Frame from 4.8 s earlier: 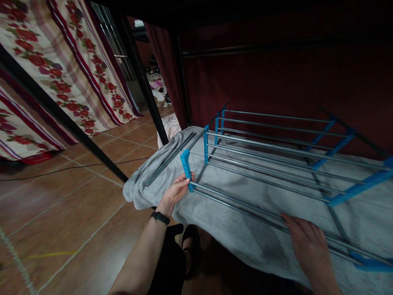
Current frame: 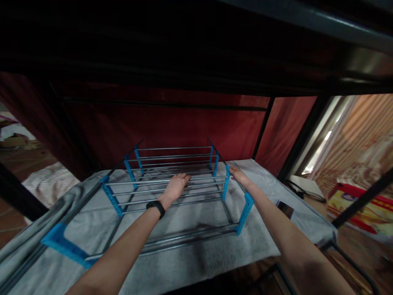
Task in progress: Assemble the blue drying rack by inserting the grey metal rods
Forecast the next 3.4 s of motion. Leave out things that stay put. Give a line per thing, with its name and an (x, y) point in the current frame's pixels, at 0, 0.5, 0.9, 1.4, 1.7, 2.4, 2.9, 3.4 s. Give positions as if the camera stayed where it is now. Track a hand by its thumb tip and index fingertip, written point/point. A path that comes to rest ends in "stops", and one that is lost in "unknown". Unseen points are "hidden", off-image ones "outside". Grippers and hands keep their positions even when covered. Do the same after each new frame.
left hand: (185, 182)/(192, 179) (184, 181)/(194, 176) (185, 181)/(194, 176) (190, 179)/(193, 179) (192, 179)/(193, 180) (165, 184)/(165, 183) (101, 167)/(105, 166) (109, 179)/(113, 183)

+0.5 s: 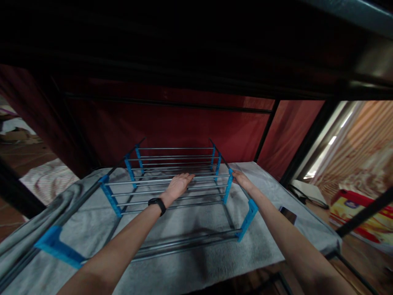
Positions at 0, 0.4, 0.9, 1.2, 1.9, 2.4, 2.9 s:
left hand: (186, 183)/(195, 178) (187, 183)/(196, 178) (192, 181)/(194, 181) (194, 181)/(195, 182) (166, 185)/(166, 185) (102, 166)/(105, 165) (110, 179)/(113, 183)

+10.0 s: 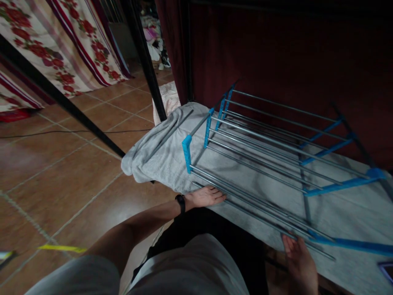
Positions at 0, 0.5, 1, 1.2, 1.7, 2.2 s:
grey metal rod: (255, 216) (249, 212) (240, 205) stops
left hand: (215, 199)/(225, 198) (215, 197)/(226, 198) (214, 195)/(219, 194) stops

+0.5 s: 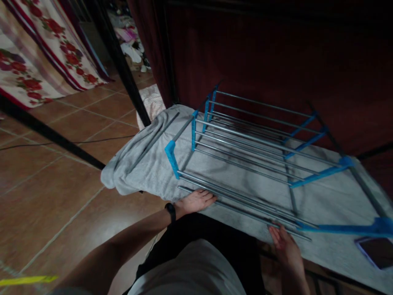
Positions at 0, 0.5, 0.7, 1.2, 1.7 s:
grey metal rod: (241, 211) (231, 205) stops
left hand: (206, 201)/(217, 199) (205, 198)/(210, 197) stops
right hand: (281, 229)/(282, 227) (293, 229)/(294, 232) (304, 233)/(304, 234) (306, 231)/(302, 233) (304, 232)/(301, 231)

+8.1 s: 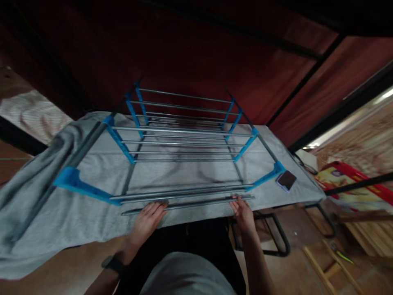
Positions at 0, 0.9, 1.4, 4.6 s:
grey metal rod: (193, 204) (198, 203) (201, 204) (203, 209)
right hand: (239, 198)/(239, 199) (253, 196)/(253, 196) (265, 196)/(263, 197) (247, 201)/(245, 199)

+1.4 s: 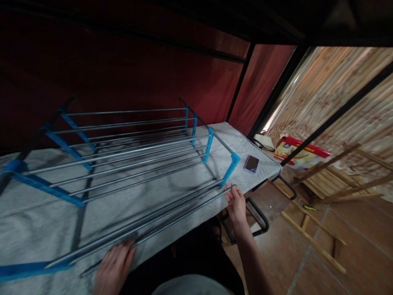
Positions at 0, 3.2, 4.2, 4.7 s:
left hand: (134, 253)/(135, 245) (140, 253)/(151, 242) (79, 280)/(76, 273) (67, 280)/(67, 279)
right hand: (233, 188)/(233, 189) (224, 197)/(222, 196) unknown

